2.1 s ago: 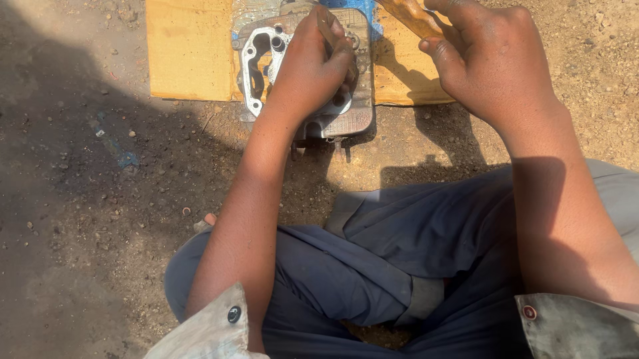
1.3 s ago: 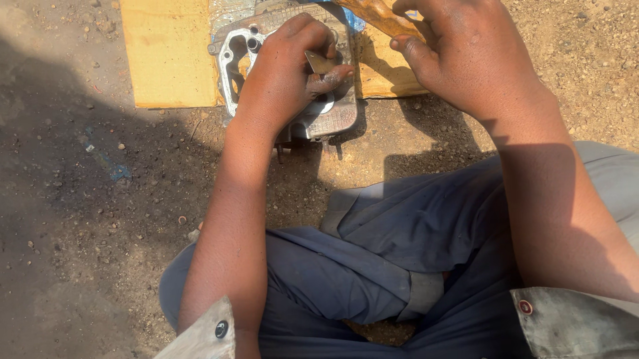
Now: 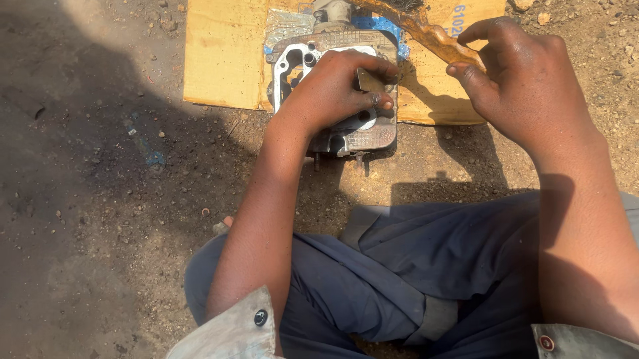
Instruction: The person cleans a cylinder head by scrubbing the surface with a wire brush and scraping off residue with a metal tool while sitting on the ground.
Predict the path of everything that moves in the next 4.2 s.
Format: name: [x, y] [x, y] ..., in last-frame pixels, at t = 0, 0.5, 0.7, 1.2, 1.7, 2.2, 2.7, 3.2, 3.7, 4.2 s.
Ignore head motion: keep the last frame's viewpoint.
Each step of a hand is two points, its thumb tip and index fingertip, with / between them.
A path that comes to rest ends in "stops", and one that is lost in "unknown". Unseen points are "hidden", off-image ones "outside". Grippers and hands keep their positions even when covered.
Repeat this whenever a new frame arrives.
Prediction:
wooden-handled wire brush: [421, 30] [389, 60] [483, 51] [431, 42] [386, 56] [368, 71] outside [467, 52] [441, 48] [402, 124]
flat metal scraper blade: [370, 82] [376, 77] [378, 75] hidden hidden hidden [355, 45] [306, 33] [262, 22] hidden
metal cylinder head: [332, 90] [332, 90] [332, 90] [332, 90] [332, 90] [332, 90] [332, 90] [332, 90] [332, 90] [343, 81]
left hand: [390, 105]/[394, 73] [393, 94]/[380, 88] [399, 91]/[391, 70] [395, 81]/[390, 73] [389, 71]/[391, 53] [383, 70]/[389, 56] [368, 55]/[351, 61] [336, 4]/[343, 12] [301, 27]/[260, 27] [275, 36]/[298, 68]
right hand: [455, 70]/[470, 39] [442, 119]/[449, 94] [437, 126]/[447, 117] [452, 130]/[467, 123] [429, 133]/[456, 133] [404, 140]/[430, 134] [474, 69]/[495, 83] [479, 92]/[487, 97] [452, 62]/[456, 85] [414, 177]/[408, 133]

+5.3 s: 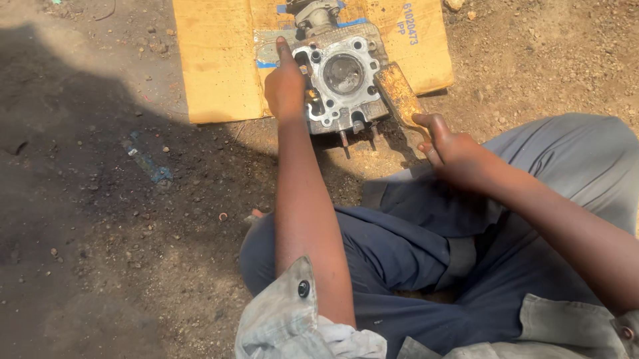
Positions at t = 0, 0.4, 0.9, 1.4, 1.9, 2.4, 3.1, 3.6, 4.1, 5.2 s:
wooden-handled wire brush: [407, 110] [401, 109] [409, 76] [392, 40] [394, 44] [413, 96] [372, 65] [394, 43] [395, 17] [419, 75]
metal cylinder head: [339, 80] [335, 81] [350, 92] [350, 89] [340, 72] [340, 61] [343, 68] [344, 65] [356, 86] [361, 73]
left hand: [281, 45]/[300, 84] [283, 43]/[302, 81] [296, 53]/[311, 86] [297, 57]/[315, 87] [291, 37]/[309, 70] [290, 33]/[303, 74] [294, 33]/[313, 80] [299, 31]/[312, 75] [331, 48]/[320, 86] [328, 39]/[315, 60]
right hand: [416, 144]/[413, 114] [404, 137]/[405, 107] [412, 103]/[421, 80] [412, 82]/[418, 60] [415, 96]/[412, 65] [408, 113]/[407, 82] [374, 103]/[375, 72] [409, 65]/[404, 38] [407, 46]/[404, 30] [432, 96]/[425, 57]

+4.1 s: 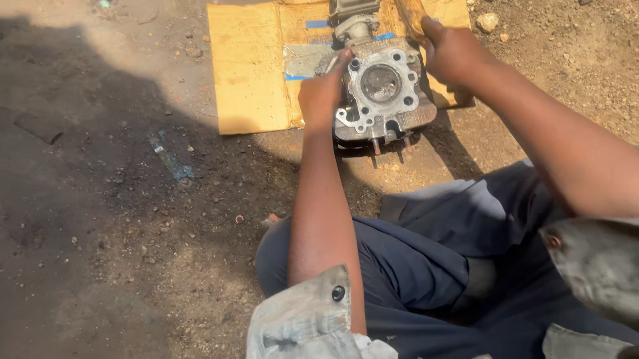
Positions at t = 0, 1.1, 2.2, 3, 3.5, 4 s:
wooden-handled wire brush: [415, 22] [436, 81] [425, 113] [432, 97] [428, 83] [409, 11]
metal cylinder head: [376, 90] [372, 81] [363, 72] [370, 70] stops
left hand: [348, 50]/[332, 87] [344, 40]/[329, 60] [343, 40]/[332, 58] [343, 41]/[328, 66] [339, 37]/[322, 68] [338, 40]/[329, 74]
right hand: [427, 52]/[423, 36] [448, 103]/[443, 64] [427, 112]/[423, 74] [433, 100]/[426, 62] [434, 89]/[431, 54] [423, 49]/[419, 11]

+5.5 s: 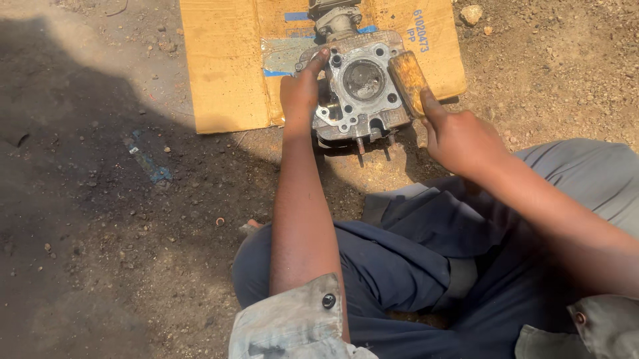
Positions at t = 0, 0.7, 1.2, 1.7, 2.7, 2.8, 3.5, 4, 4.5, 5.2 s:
wooden-handled wire brush: [416, 97] [402, 52] [411, 116] [420, 141] [417, 76] [402, 20] [404, 101] [403, 54] [398, 28] [432, 116]
left hand: [326, 53]/[317, 75] [322, 50]/[320, 68] [319, 48]/[309, 69] [319, 56]/[320, 71] [323, 63]/[314, 78] [325, 61]/[320, 77] [316, 56]/[307, 74] [321, 61]/[314, 69] [317, 56]/[315, 69] [312, 52]/[313, 67]
right hand: [429, 117]/[427, 82] [419, 94]/[417, 57] [422, 138]/[418, 96] [424, 152]/[420, 111] [419, 95]/[421, 58] [414, 67]/[418, 31] [410, 114]/[408, 77] [408, 84]/[411, 47] [411, 69]/[411, 32] [422, 131]/[421, 89]

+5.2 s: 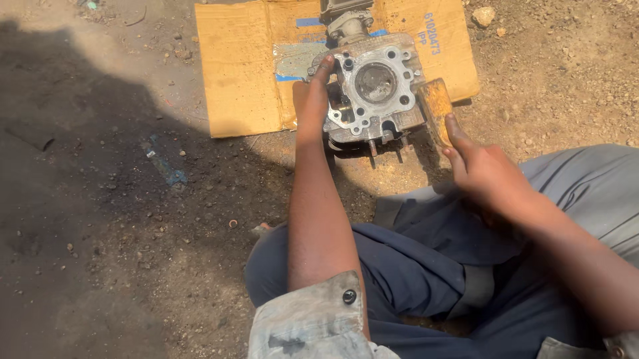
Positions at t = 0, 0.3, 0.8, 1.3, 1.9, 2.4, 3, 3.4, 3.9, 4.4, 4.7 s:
wooden-handled wire brush: [441, 122] [427, 94] [414, 127] [431, 109] [413, 18] [410, 45] [421, 93] [420, 78] [421, 38] [496, 41] [441, 56]
metal cylinder head: [370, 89] [364, 92] [362, 89] [375, 92] [370, 90] [366, 89] [370, 85] [369, 78] [375, 93] [372, 92] [375, 76]
left hand: [323, 55]/[322, 69] [326, 57]/[328, 70] [329, 56]/[326, 66] [333, 57]/[322, 77] [331, 58]/[325, 62] [325, 60]/[326, 67] [329, 56]/[317, 68] [331, 52]/[318, 71] [334, 63]/[323, 74] [314, 53]/[313, 84] [315, 39]/[288, 63]
right hand: [431, 137]/[431, 95] [434, 120]/[435, 82] [423, 143]/[422, 97] [436, 132]/[437, 91] [423, 65]/[427, 28] [420, 83]/[420, 46] [426, 118]/[427, 77] [424, 102]/[429, 63] [424, 83]/[426, 52] [491, 77]/[508, 33] [438, 86]/[457, 43]

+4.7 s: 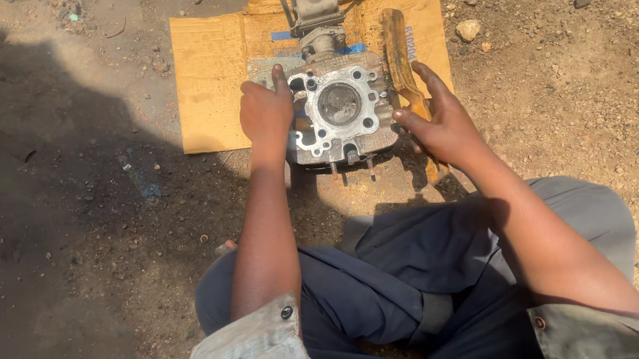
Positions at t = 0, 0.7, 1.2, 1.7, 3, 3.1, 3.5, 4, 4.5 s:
wooden-handled wire brush: [406, 85] [417, 69] [397, 86] [396, 83] [421, 71] [420, 69] [414, 72] [402, 72] [416, 73]
flat metal scraper blade: hidden hidden [342, 76] [364, 87] [338, 65] [339, 66] [340, 64] [331, 65] [322, 60]
left hand: [282, 72]/[260, 94] [367, 137]/[374, 115] [354, 86]/[355, 82] [361, 83]/[357, 80] [339, 76]/[329, 78] [342, 78]/[332, 79] [340, 78]/[333, 78] [325, 78]/[312, 57] [318, 67]/[304, 52]
right hand: [403, 116]/[424, 70] [402, 101]/[418, 96] [405, 106]/[414, 85] [406, 106]/[417, 83] [414, 92]/[426, 59] [411, 92]/[426, 58] [409, 95]/[423, 61] [403, 98]/[413, 66] [413, 97]/[429, 64]

